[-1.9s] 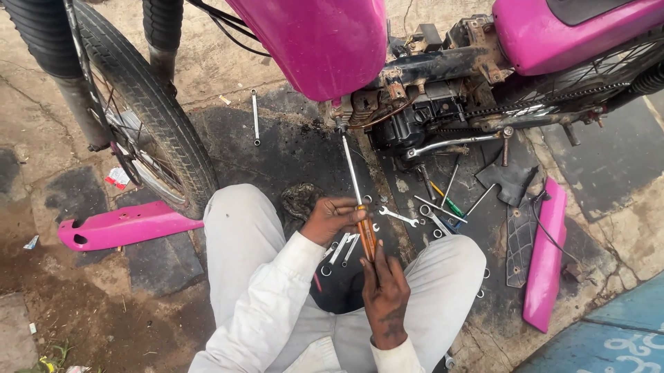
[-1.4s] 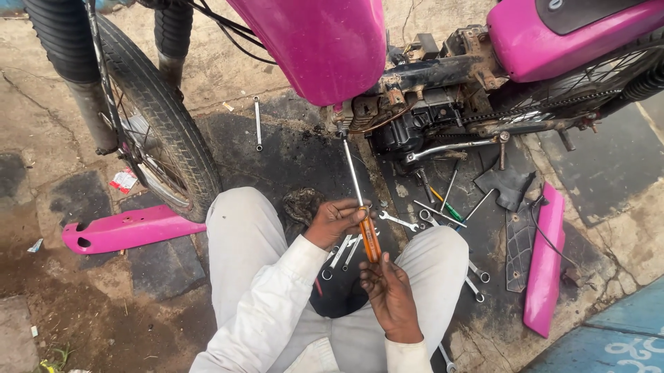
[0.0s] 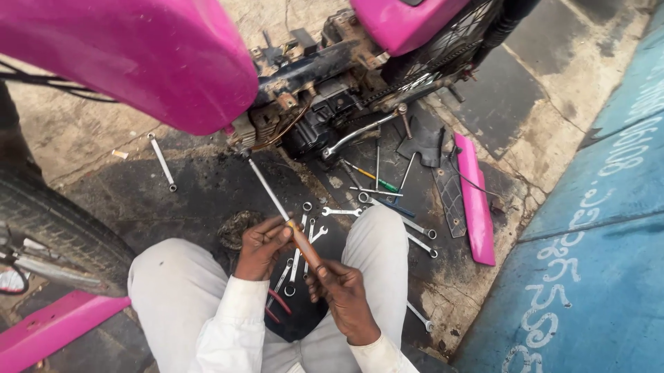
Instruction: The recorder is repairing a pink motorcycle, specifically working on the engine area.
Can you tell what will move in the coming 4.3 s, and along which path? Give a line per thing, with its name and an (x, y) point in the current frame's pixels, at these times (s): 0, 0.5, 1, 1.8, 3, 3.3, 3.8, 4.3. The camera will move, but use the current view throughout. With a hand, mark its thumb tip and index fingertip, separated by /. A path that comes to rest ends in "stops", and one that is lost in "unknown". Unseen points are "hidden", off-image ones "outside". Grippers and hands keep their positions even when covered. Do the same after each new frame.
left hand: (287, 231)/(291, 215) (286, 230)/(291, 215) (282, 228)/(290, 214) (291, 222)/(300, 214) (284, 218)/(299, 214) stops
right hand: (321, 267)/(308, 268) (311, 274)/(319, 253) (323, 265)/(302, 268) (323, 270)/(331, 245) (319, 275)/(327, 250) (341, 263)/(326, 268) (331, 270)/(329, 255) (317, 276)/(326, 255)

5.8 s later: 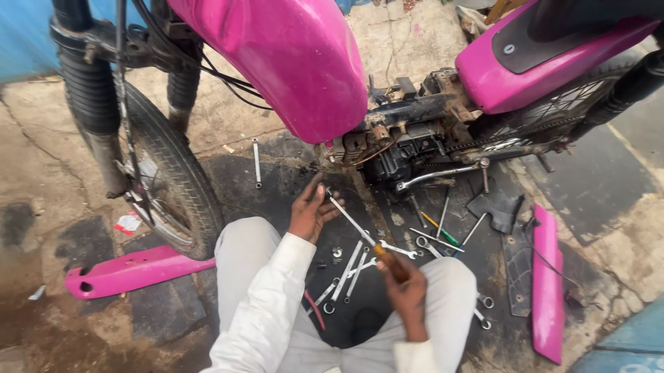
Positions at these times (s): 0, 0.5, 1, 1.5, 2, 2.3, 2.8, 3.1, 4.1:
orange-handled screwdriver: (371, 242) (389, 222) (336, 236) (331, 274) stops
small round black engine part: (327, 193) (308, 200) (329, 208) (352, 230) (361, 231) (360, 230) (367, 233) (378, 172) (393, 166)
left hand: (320, 187)/(326, 178) (300, 199)/(309, 198) (318, 207)/(327, 200) (351, 231)/(346, 216) (363, 245)/(359, 227) (359, 244)/(352, 231) (357, 236)/(356, 230) (377, 177)/(376, 169) (374, 177)/(390, 167)
right hand: (384, 263)/(395, 247) (400, 240)/(409, 227) (340, 243)/(345, 234) (371, 231)/(350, 224) (380, 228)/(353, 217) (383, 227)/(351, 214) (393, 228)/(359, 212) (395, 233)/(367, 221) (383, 229)/(357, 223)

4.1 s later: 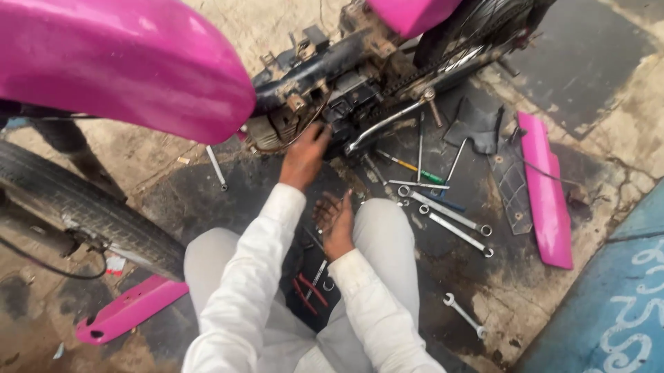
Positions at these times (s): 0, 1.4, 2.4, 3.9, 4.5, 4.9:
small round black engine part: (325, 127) (282, 197) (287, 204) (305, 208) (307, 214) (304, 214)
small brass-colored screw: hidden hidden (335, 225) (344, 228) (329, 223) (320, 221)
left hand: (315, 144)/(328, 127) (274, 201)/(281, 192) (280, 207)/(286, 199) (298, 217)/(300, 203) (304, 222)/(289, 193) (305, 221)/(293, 196)
right hand: (351, 192)/(323, 194) (363, 251)/(368, 246) (331, 234)/(334, 218) (342, 240)/(349, 229) (313, 225)/(318, 207) (311, 224)/(316, 209)

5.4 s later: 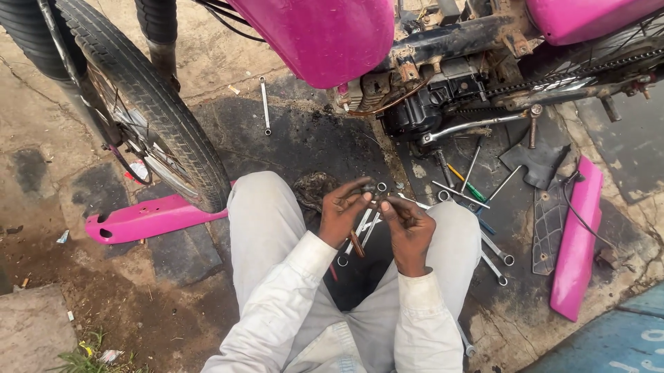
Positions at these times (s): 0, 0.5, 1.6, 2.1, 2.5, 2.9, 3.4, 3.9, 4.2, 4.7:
small brass-colored screw: (380, 204) (398, 194) (375, 199) (378, 196) (377, 195) (369, 190) (369, 186) hidden hidden hidden
left hand: (368, 198)/(369, 179) (360, 194)/(362, 181) (358, 187)/(370, 176) (363, 191)/(373, 178) (364, 192)/(374, 180) (357, 187)/(373, 181) (357, 186)/(371, 184) (360, 190)/(367, 179) (373, 204)/(371, 181) (374, 204)/(372, 185)
right hand: (386, 206)/(388, 197) (394, 203)/(401, 191) (376, 208)/(380, 200) (379, 203)/(383, 194) (378, 203)/(383, 194) (374, 205)/(386, 194) (360, 208)/(385, 192) (365, 205)/(386, 185) (380, 202)/(386, 187) (385, 201)/(379, 191)

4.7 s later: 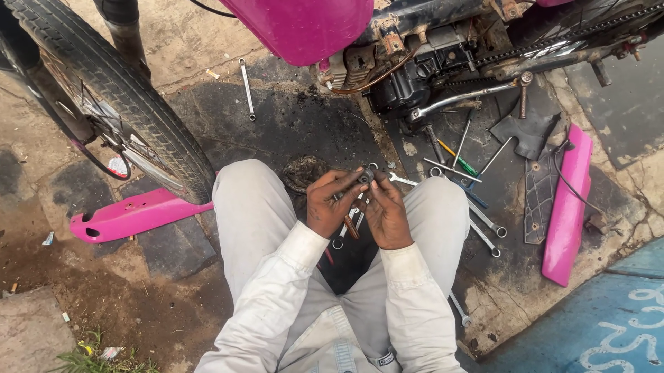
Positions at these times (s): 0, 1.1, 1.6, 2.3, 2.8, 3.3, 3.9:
orange-handled screwdriver: (349, 223) (349, 223) (340, 208) (338, 202) (412, 183) stops
small round black engine part: (365, 177) (348, 174) (345, 170) (341, 166) (337, 160) (329, 155) (330, 156)
left hand: (364, 188)/(361, 169) (351, 183)/(346, 162) (350, 181)/(342, 161) (347, 176)/(340, 160) (342, 168)/(334, 153) (316, 153)/(335, 147) (317, 154)/(336, 149)
right hand: (375, 185)/(368, 174) (362, 178)/(354, 175) (336, 203)/(338, 200) (336, 201)/(343, 199) (462, 190)/(480, 178) (462, 198)/(480, 188) (461, 196)/(478, 186)

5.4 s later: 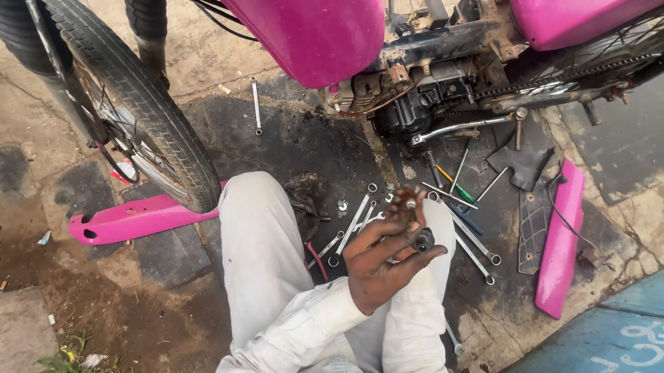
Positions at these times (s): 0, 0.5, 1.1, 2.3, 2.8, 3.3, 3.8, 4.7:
orange-handled screwdriver: (408, 203) (378, 196) (387, 200) (353, 230) (335, 246) stops
small round black engine part: (423, 240) (412, 225) (403, 218) (328, 172) (349, 157) (346, 126) (343, 125) (338, 120)
left hand: (440, 260)/(420, 229) (427, 237)/(410, 215) (418, 230)/(399, 204) (314, 171)/(335, 163) (334, 160)/(344, 144) (335, 135)/(345, 118) stops
right hand: (430, 201)/(404, 190) (412, 202)/(386, 185) (402, 195)/(386, 192) (365, 224)/(365, 225) (362, 165)/(363, 158) (347, 141)/(354, 127) (347, 136)/(351, 123) (343, 132)/(347, 119)

